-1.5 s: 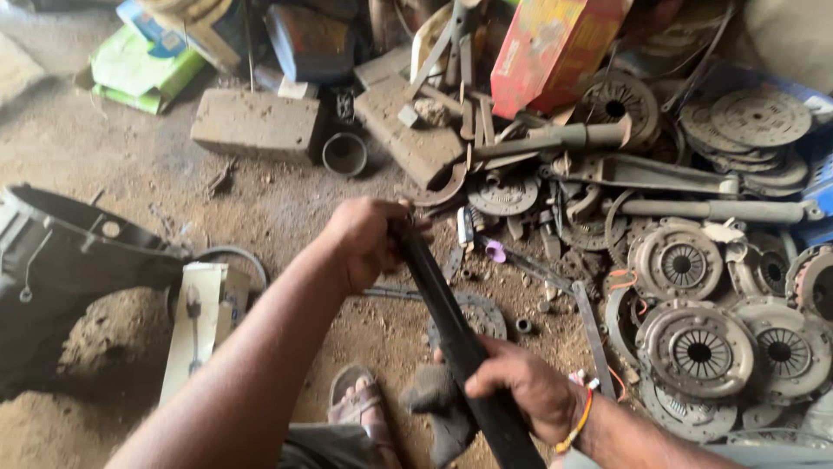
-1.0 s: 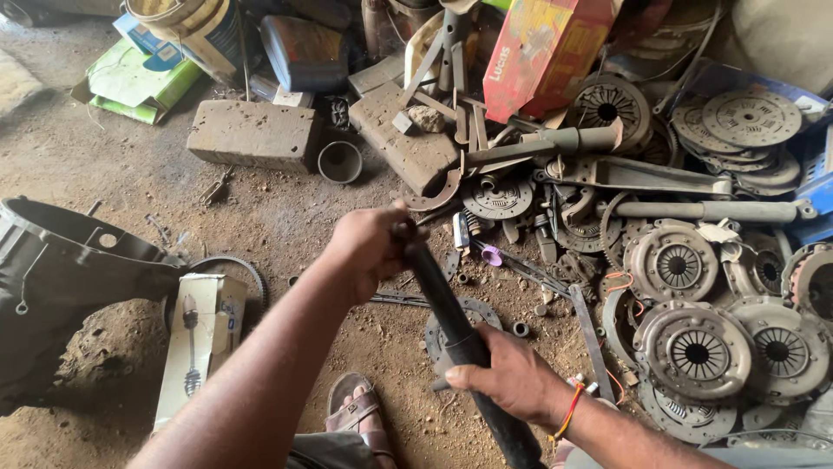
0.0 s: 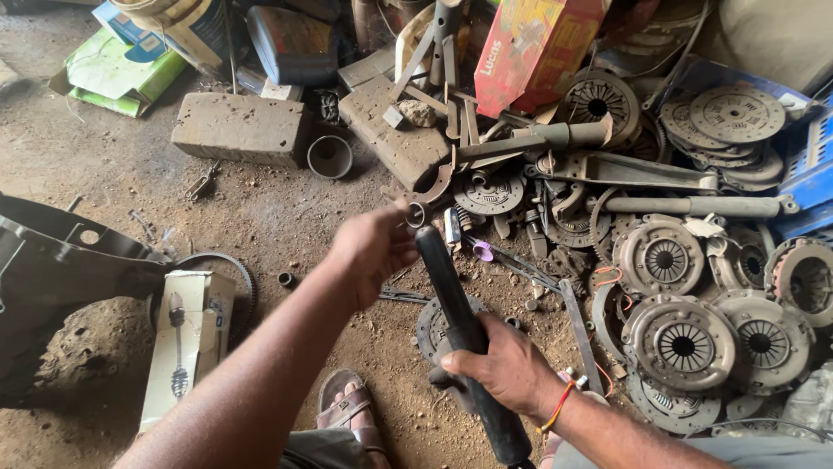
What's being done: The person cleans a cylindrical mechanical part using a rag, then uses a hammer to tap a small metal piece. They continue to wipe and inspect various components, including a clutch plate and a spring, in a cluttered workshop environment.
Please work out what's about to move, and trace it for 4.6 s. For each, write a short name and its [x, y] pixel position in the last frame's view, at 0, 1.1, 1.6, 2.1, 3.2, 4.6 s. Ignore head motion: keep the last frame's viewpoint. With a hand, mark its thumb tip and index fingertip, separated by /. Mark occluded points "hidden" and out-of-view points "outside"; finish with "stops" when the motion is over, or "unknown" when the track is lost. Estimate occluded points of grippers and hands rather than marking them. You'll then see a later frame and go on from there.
black shock absorber: [466, 336] [429, 333] [436, 309] [437, 349] [438, 362] [429, 376]
flat metal file: [579, 335] [573, 317] [550, 313] [505, 199] hidden [491, 214]
left hand: [407, 199]/[419, 224] [428, 211]/[438, 236] [437, 228]/[445, 256] [456, 252]/[458, 272] [468, 253]/[465, 265] [477, 258]/[463, 272]
right hand: [444, 359]/[457, 342] [555, 344]/[568, 339] [558, 339]/[555, 333] [534, 212]/[525, 201] [511, 222]/[508, 226] [500, 216]/[509, 211]

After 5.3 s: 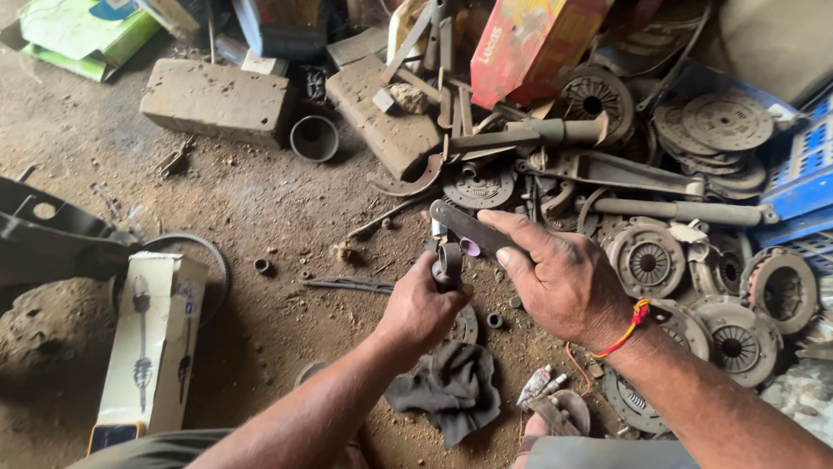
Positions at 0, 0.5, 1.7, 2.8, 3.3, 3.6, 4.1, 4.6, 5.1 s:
black shock absorber: [448, 267] [439, 284] [429, 280] [431, 287] [436, 290] [432, 287] [432, 278] [429, 268] [436, 272]
flat metal file: [488, 236] [454, 265] [440, 268] [438, 273] [442, 275] [437, 270] [477, 239] [468, 261] [456, 258]
left hand: [468, 294]/[452, 272] [460, 289]/[452, 277] [451, 292]/[440, 283] [452, 293]/[432, 292] [454, 298]/[436, 290] [452, 297]/[432, 289] [455, 284]/[426, 265] [440, 279]/[431, 266] [444, 266]/[450, 267]
right hand: [500, 250]/[484, 209] [467, 278]/[446, 240] [455, 286]/[438, 246] [459, 286]/[433, 251] [465, 285]/[439, 251] [461, 282]/[431, 247] [471, 257]/[472, 252] [478, 272]/[459, 239] [463, 265]/[447, 233]

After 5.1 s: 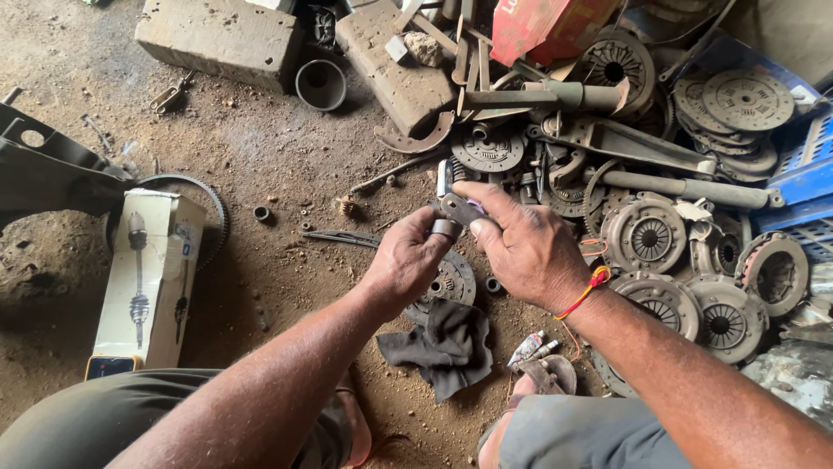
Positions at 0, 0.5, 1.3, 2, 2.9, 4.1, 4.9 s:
black shock absorber: [444, 229] [444, 236] [441, 236] [445, 240] [441, 235] [446, 247] [436, 266]
left hand: [454, 223]/[459, 226] [448, 222]/[457, 218] [448, 224]/[447, 231] [461, 231]/[454, 238] [451, 235]/[450, 231] [462, 231]/[448, 242] [424, 239]/[427, 247]
right hand: [475, 223]/[461, 188] [466, 231]/[449, 200] [464, 229]/[444, 201] [468, 235]/[446, 214] [460, 242]/[438, 217] [477, 218]/[461, 191] [453, 255]/[452, 244]

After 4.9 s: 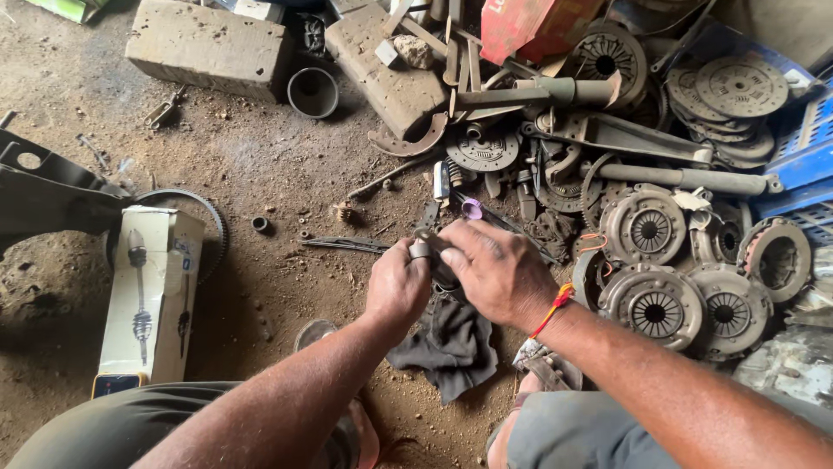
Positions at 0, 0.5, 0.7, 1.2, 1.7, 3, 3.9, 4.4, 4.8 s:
black shock absorber: [435, 264] [437, 267] [437, 273] [440, 273] [435, 257] [445, 286] [444, 238] [442, 211] [447, 198]
dark grey rag: [449, 349] [449, 349] [449, 349] [449, 349] [444, 344] [452, 268] [481, 228] [472, 232] [495, 216]
flat metal file: hidden [433, 248] [416, 260] [493, 262] [544, 311] stops
left hand: [421, 238]/[424, 245] [421, 239]/[422, 258] [420, 244]/[420, 253] [425, 233]/[428, 244] [425, 230]/[426, 241] [458, 250]/[478, 267] [410, 185]/[427, 221] [427, 182]/[450, 204] [415, 158]/[438, 192]
right hand: [449, 253]/[448, 241] [449, 258]/[444, 243] [453, 254]/[447, 242] [508, 267]/[501, 262] [465, 395]/[454, 380] [450, 252]/[446, 236] [488, 212]/[481, 184] [436, 254]/[457, 179] [464, 232]/[475, 198]

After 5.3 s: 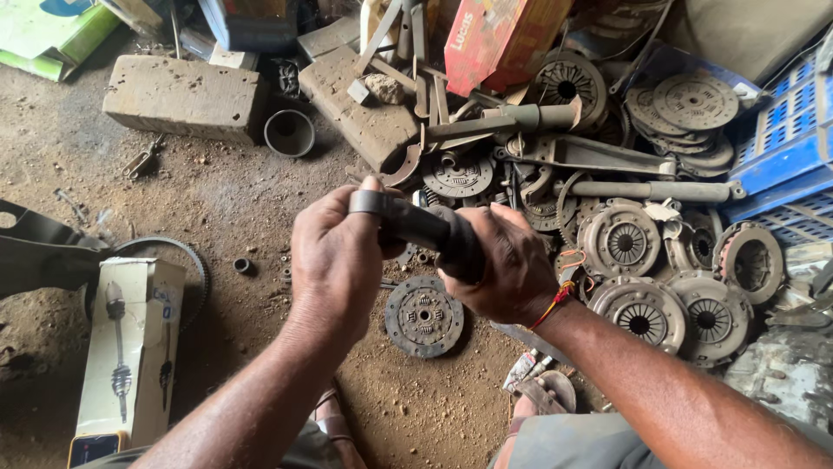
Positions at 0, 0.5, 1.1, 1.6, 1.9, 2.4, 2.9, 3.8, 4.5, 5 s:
black shock absorber: [419, 224] [290, 206] [337, 225] [350, 203] [321, 194] [335, 200] [575, 91] hidden hidden hidden
dark grey rag: [462, 248] [493, 211] [436, 282] [446, 283] [420, 279] [425, 314] [574, 188] hidden [555, 293] [553, 287]
small rusty thermostat valve with spring: [328, 249] [328, 249] [328, 249] [328, 249] [328, 249] [328, 249] [328, 249] [328, 249] [328, 249] [345, 259]
left hand: [368, 187]/[395, 216] [164, 91]/[210, 115] [171, 98]/[203, 114] [377, 181]/[384, 193] [356, 167]/[354, 188] [359, 170]/[361, 192] [410, 173]/[427, 192] [428, 254]/[411, 256] [334, 259]/[320, 251] [346, 280]/[341, 288]
right hand: [449, 260]/[454, 220] [483, 243]/[493, 172] [424, 317]/[422, 272] [442, 285]/[429, 290] [407, 325]/[408, 289] [418, 323]/[400, 320] [586, 177]/[558, 177] [687, 275]/[693, 254] [548, 331]/[530, 270] [547, 318]/[531, 259]

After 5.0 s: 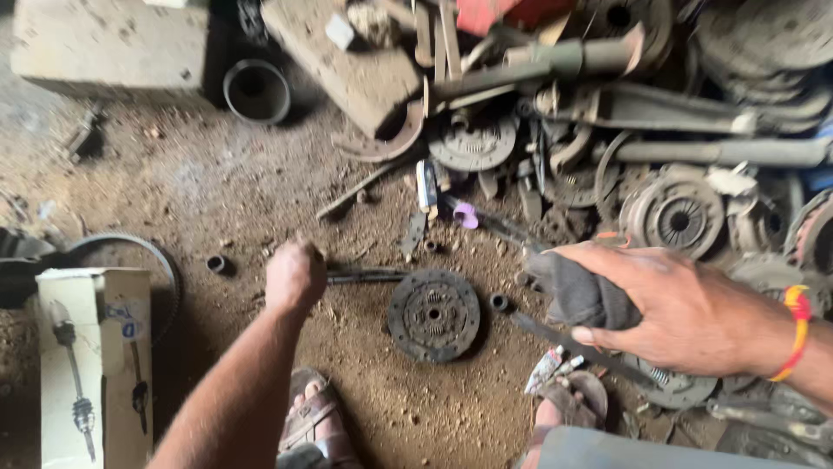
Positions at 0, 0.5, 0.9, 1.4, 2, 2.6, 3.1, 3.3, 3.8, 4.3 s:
dark grey rag: [583, 292] [607, 286] [574, 279] [549, 266] [540, 226] [558, 255] [579, 266] [573, 263] [585, 258] [588, 284]
small rusty thermostat valve with spring: [310, 248] [297, 253] [327, 246] [444, 381] outside outside outside outside [518, 441] outside
left hand: [324, 257]/[320, 264] [312, 256]/[286, 237] [351, 253]/[342, 235] [411, 274]/[413, 246] [410, 306]/[368, 225] [522, 368]/[450, 229] [513, 359]/[496, 277] [517, 363]/[501, 279] [519, 364]/[479, 258] [519, 360]/[472, 291]
right hand: [574, 337]/[553, 248] [588, 336]/[574, 242] [567, 328]/[547, 246] [554, 277]/[528, 246] [511, 270]/[512, 225] [541, 277]/[520, 227] [589, 265]/[561, 213] [587, 265]/[551, 229] [575, 292]/[541, 258] [548, 335]/[533, 285]

